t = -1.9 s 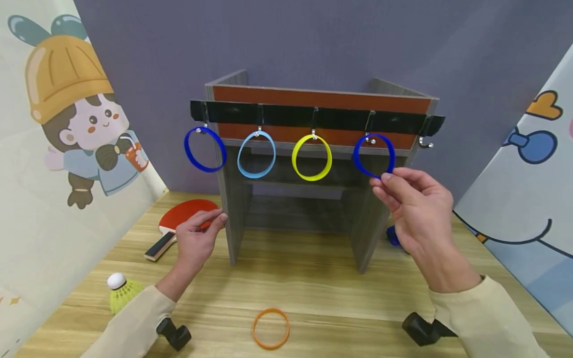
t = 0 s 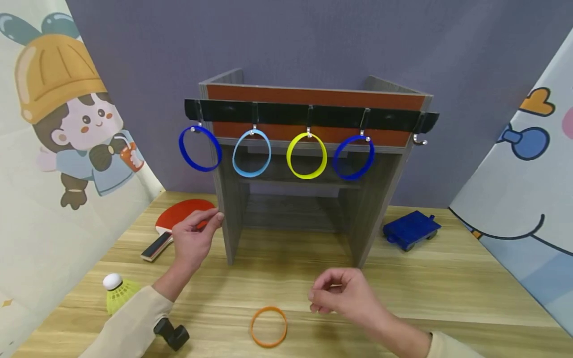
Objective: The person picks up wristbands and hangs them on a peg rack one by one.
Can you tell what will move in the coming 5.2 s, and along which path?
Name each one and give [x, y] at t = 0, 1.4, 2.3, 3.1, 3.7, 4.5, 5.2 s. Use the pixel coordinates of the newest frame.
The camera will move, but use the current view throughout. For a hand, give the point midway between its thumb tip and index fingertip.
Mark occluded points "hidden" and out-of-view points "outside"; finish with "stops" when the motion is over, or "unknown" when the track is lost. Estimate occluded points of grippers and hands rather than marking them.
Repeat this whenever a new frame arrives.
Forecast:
orange wristband: [269, 326] [268, 326] [272, 338] [294, 319] [327, 265] [384, 206] [419, 155]
right hand: [314, 299] [285, 325] [292, 332] [314, 314] [347, 268] [403, 216] [437, 171]

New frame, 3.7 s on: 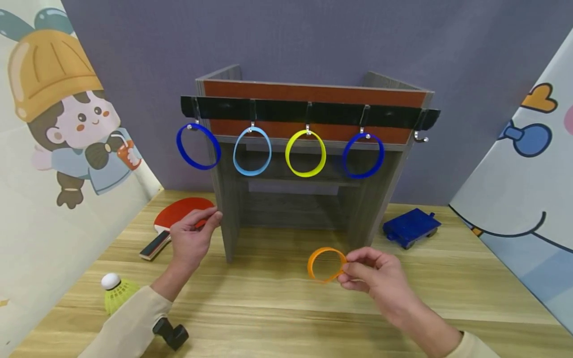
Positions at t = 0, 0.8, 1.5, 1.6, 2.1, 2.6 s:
orange wristband: [327, 265] [384, 205] [420, 153] [420, 152] [416, 156] [412, 157]
right hand: [347, 267] [403, 215] [438, 168] [437, 167] [431, 169] [423, 172]

